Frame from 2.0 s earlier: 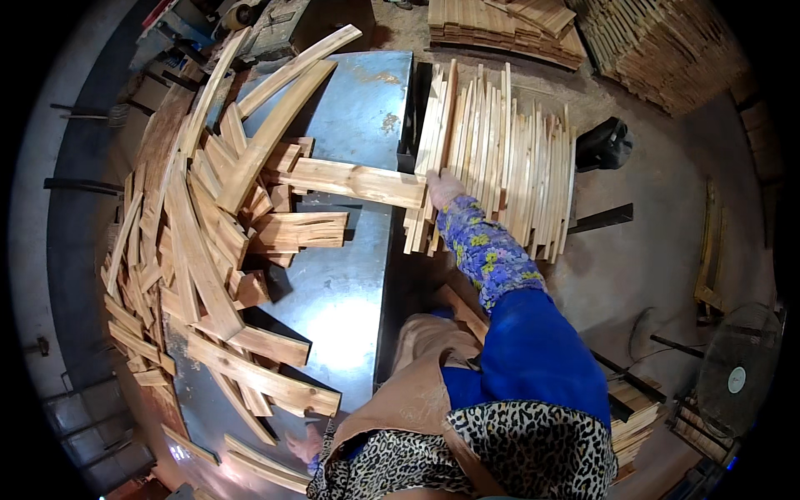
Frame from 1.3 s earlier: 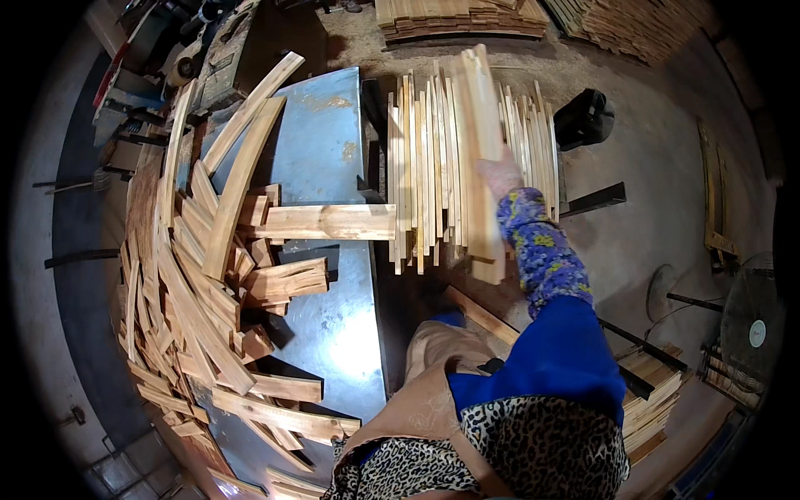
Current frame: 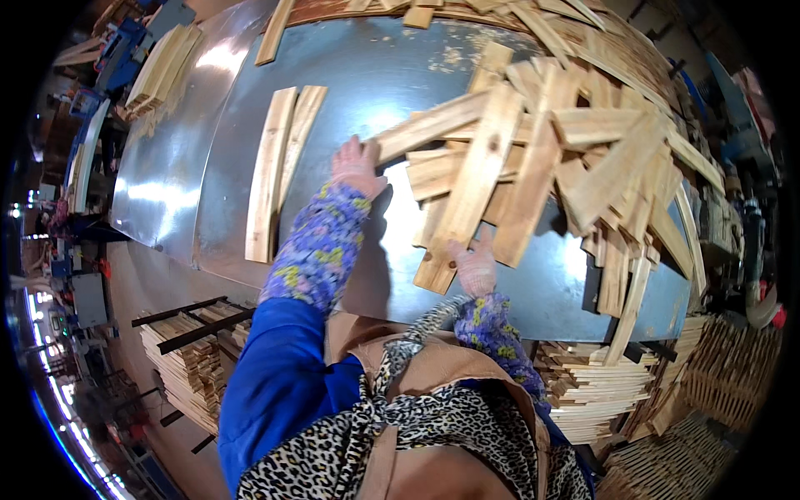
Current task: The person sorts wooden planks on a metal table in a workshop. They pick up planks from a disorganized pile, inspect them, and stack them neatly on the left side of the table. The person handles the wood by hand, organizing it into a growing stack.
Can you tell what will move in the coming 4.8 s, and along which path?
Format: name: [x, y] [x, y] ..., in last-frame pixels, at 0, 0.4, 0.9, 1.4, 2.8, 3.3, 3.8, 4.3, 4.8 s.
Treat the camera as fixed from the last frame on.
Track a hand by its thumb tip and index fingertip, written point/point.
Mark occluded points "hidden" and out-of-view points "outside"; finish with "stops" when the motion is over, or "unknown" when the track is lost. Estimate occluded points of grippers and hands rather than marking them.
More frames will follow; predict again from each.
light knotted plank: [269, 169] [269, 169] [269, 169] [269, 169] [271, 195] [253, 191] [219, 184] stops
light wooden plank: [300, 135] [300, 135] [300, 135] [300, 135] [277, 194] hidden hidden hidden hidden
tan wooden plank: [431, 125] [320, 122] [298, 130] [295, 133] [265, 192] [251, 192] hidden hidden hidden
plank with dark knots: [475, 181] [384, 166] [235, 172] [238, 156] [202, 199] [176, 205] [195, 201] [168, 171] [168, 171]
smooth tan plank: hidden hidden hidden hidden hidden hidden hidden [520, 138] [328, 116]
left hand: [384, 179]/[373, 142] [304, 205]/[280, 181] [257, 195]/[261, 193] [277, 208]/[256, 191] [250, 219]/[267, 209] [210, 214]/[217, 212] [220, 222]/[221, 211] [307, 189]/[296, 161] [405, 141]/[398, 110]
right hand: [459, 242]/[468, 230] [430, 235]/[441, 224] [277, 216]/[282, 213] [288, 188]/[300, 186] [266, 192]/[300, 172] [241, 169]/[270, 168] [229, 204]/[244, 190] [525, 204]/[556, 212] [412, 263]/[438, 225]

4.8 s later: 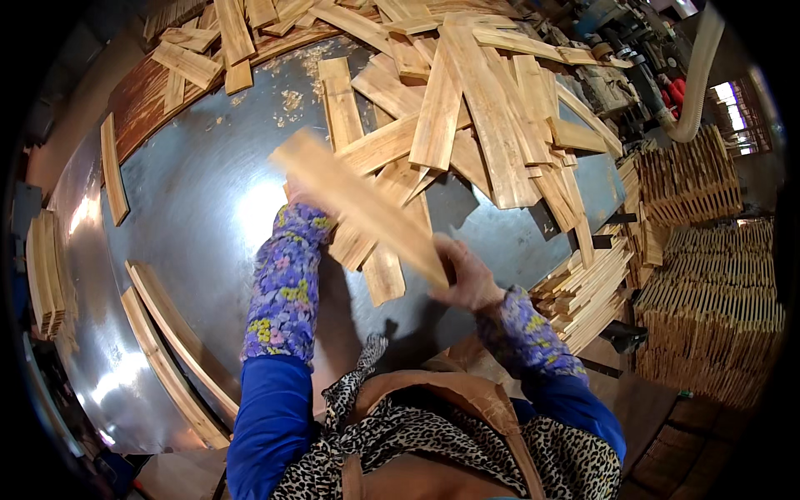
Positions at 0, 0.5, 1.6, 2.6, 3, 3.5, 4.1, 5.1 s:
smooth tan plank: [362, 206] [323, 219] [208, 340] stops
broad pale plank: [485, 112] [478, 83] hidden hidden hidden hidden hidden hidden
grained wooden plank: [379, 215] [379, 215] [379, 215] [336, 114] [320, 3] hidden hidden hidden
streaked wooden plank: hidden hidden [495, 95] [495, 95] [498, 96] [351, 9] [299, 23] hidden
golden knotted plank: [350, 137] [350, 137] [350, 137] [350, 137] [350, 137] [350, 137] [375, 112] [333, 204]
pale flat plank: [438, 102] [438, 102] [438, 102] [438, 102] [438, 102] [469, 77] [458, 81] [403, 177]
left hand: [339, 186]/[317, 160] [303, 306]/[270, 286] [241, 394]/[206, 388] [359, 169]/[323, 136] [437, 110]/[417, 96] [345, 25]/[330, 32] [411, 199]/[380, 177] [330, 278]/[351, 248]
right hand: [432, 287]/[432, 243] [489, 147]/[505, 110] [257, 346]/[251, 319] [482, 246]/[484, 225] [466, 133]/[455, 127] [424, 158]/[423, 147] [430, 121]/[460, 88] [419, 223]/[389, 206]

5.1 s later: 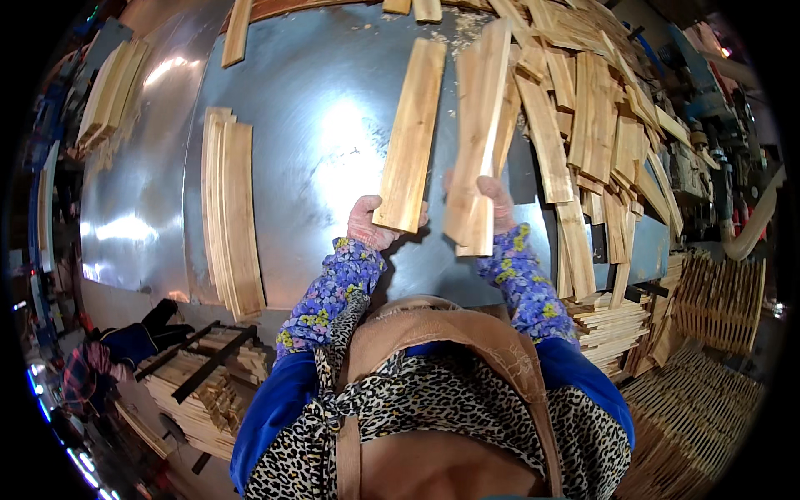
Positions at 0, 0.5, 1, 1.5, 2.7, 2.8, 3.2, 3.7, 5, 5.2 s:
golden knotted plank: [410, 135] [303, 189] [257, 203] [261, 203] hidden hidden hidden hidden hidden hidden
pale flat plank: [482, 135] [315, 190] [265, 209] [269, 209] hidden hidden hidden hidden hidden hidden
orange-brown plank: [506, 119] [506, 119] [506, 119] [397, 148] [271, 219] [271, 219] [271, 219] hidden hidden hidden
light tan plank: hidden hidden hidden hidden [505, 159] [498, 170] [353, 170] [375, 178] [293, 204] hidden
pale grained plank: hidden hidden hidden hidden [573, 216] [573, 216] [546, 184] [395, 150] [305, 207] hidden
yellowish wooden plank: hidden hidden hidden hidden hidden hidden hidden hidden [489, 139] [386, 128]
pale wooden plank: hidden hidden hidden hidden hidden hidden hidden hidden [532, 130] [475, 146]
left hand: [378, 196]/[408, 182] [303, 263]/[290, 254] [251, 281]/[246, 278] [267, 280]/[260, 280] [491, 189]/[492, 199] [490, 200]/[487, 197] [335, 253]/[315, 241] [374, 222]/[382, 219] [481, 182]/[464, 176] [378, 200]/[357, 192]
right hand: [481, 179]/[459, 158] [300, 227]/[324, 213] [392, 195]/[413, 171] [385, 209]/[404, 180] [487, 266]/[487, 246] [495, 258]/[509, 229] [540, 237]/[563, 221] [398, 164]/[395, 172] [535, 185]/[558, 146] [502, 206]/[513, 168]

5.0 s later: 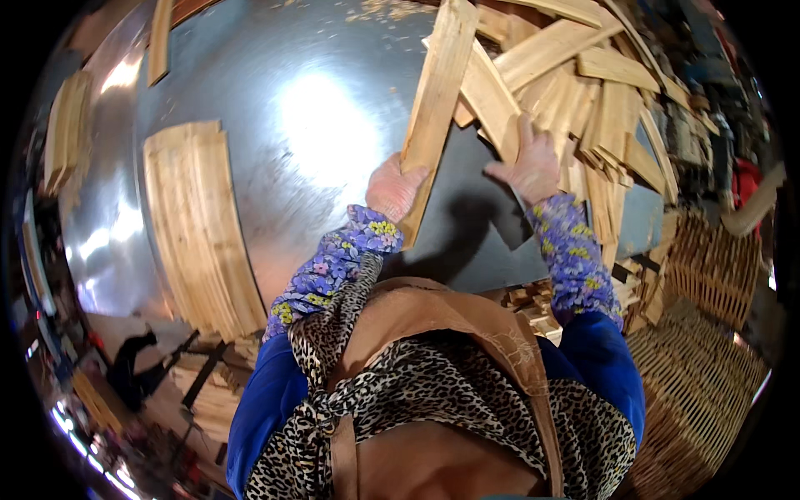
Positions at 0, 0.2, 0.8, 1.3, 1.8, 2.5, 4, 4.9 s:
yellowish wooden plank: [435, 115] [309, 122] [287, 172] [254, 217] [267, 206] hidden hidden hidden
pale wooden plank: [490, 97] [421, 122] [306, 168] [264, 214] [276, 202] hidden hidden hidden
plank with dark cross marks: hidden hidden [246, 214] [222, 250] [222, 260] [184, 199] [216, 170] [574, 336]
left hand: [426, 170]/[409, 161] [312, 205]/[291, 198] [292, 215]/[312, 206] [255, 325]/[238, 326] [245, 337]/[234, 336] [250, 293]/[235, 287] [200, 207]/[217, 183] [447, 282]/[442, 268]
right hand: [497, 164]/[525, 115] [458, 190]/[468, 144] [307, 162]/[307, 159] [262, 228]/[265, 206] [276, 190]/[280, 176] [204, 224]/[200, 207] [245, 249]/[253, 227] [553, 336]/[550, 338]

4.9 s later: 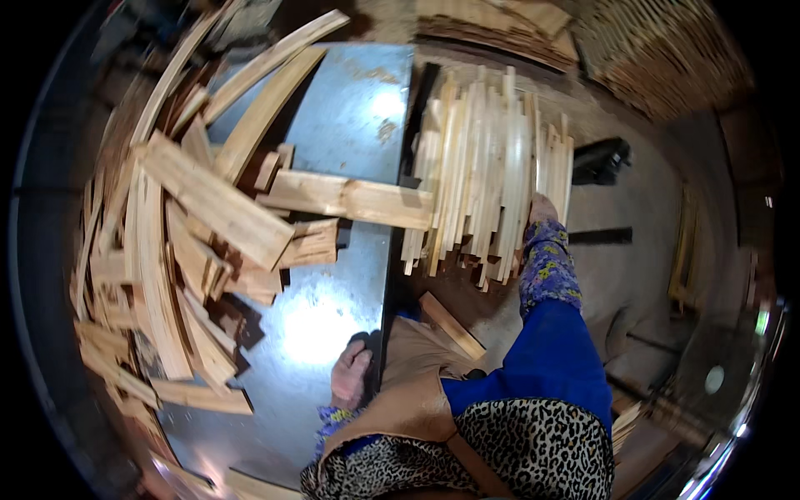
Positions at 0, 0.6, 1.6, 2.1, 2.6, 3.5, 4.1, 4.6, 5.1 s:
long striped plank: [223, 308] [223, 308] [194, 332] [265, 451] [268, 452] hidden hidden hidden hidden
wide pale plank: [215, 200] [215, 200] [275, 404] [280, 433] [288, 443] hidden hidden hidden hidden
long golden plank: hidden hidden hidden hidden hidden hidden [203, 195] [206, 207] [239, 262]
bundle of aligned planks: outside outside outside outside outside [293, 478] [264, 473] stops
left hand: [363, 355]/[360, 345] [220, 295]/[182, 289] [280, 470]/[280, 443] [314, 466]/[314, 465] [339, 454]/[314, 456] outside [247, 471]/[238, 471] [164, 231]/[161, 242] [251, 309]/[254, 317]
right hand: [531, 198]/[536, 198] [443, 132]/[446, 105] [235, 343]/[214, 314] [346, 457]/[342, 448] [246, 285]/[259, 289] [285, 355]/[297, 342] [262, 238]/[285, 246] [229, 215]/[244, 200] [267, 298]/[261, 250]

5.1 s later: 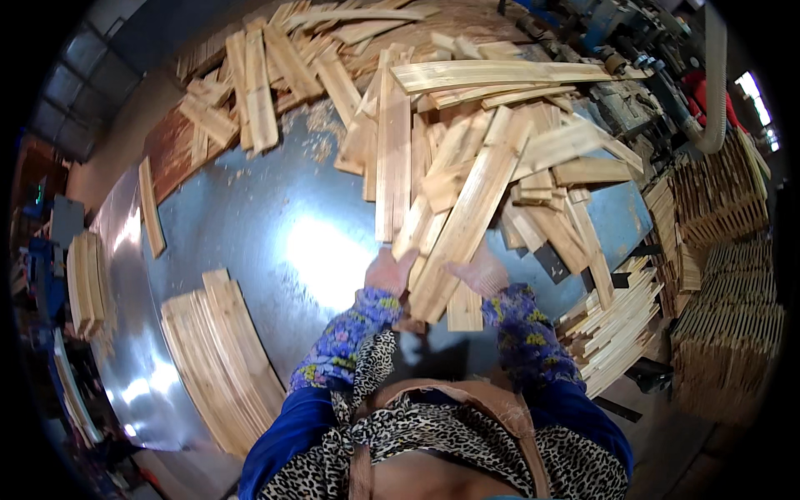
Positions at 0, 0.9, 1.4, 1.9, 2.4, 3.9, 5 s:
long golden plank: [468, 222] [259, 344] [263, 351] hidden hidden hidden hidden
knotty tan plank: hidden [402, 229] [375, 237] [271, 319] [251, 364] hidden hidden
long pinkish plank: [394, 150] [394, 150] [394, 150] [340, 315] [257, 349] hidden hidden
reddish grained plank: hidden [373, 331] [373, 331] [373, 331] [373, 331] [320, 307] hidden
bundle of aligned planks: [219, 362] [219, 362] [219, 362] [219, 362] [219, 362] [219, 362] [230, 376]
left hand: [419, 254]/[396, 255] [310, 429]/[287, 420] [361, 326]/[324, 303] [297, 374]/[303, 344] [319, 407]/[295, 392] [194, 238]/[201, 232] [196, 423]/[189, 412]
right hand: [443, 264]/[469, 228] [293, 406]/[287, 376] [394, 203]/[399, 208] [335, 294]/[341, 278] [277, 374]/[282, 345] [333, 308]/[338, 303] [314, 400]/[316, 359]

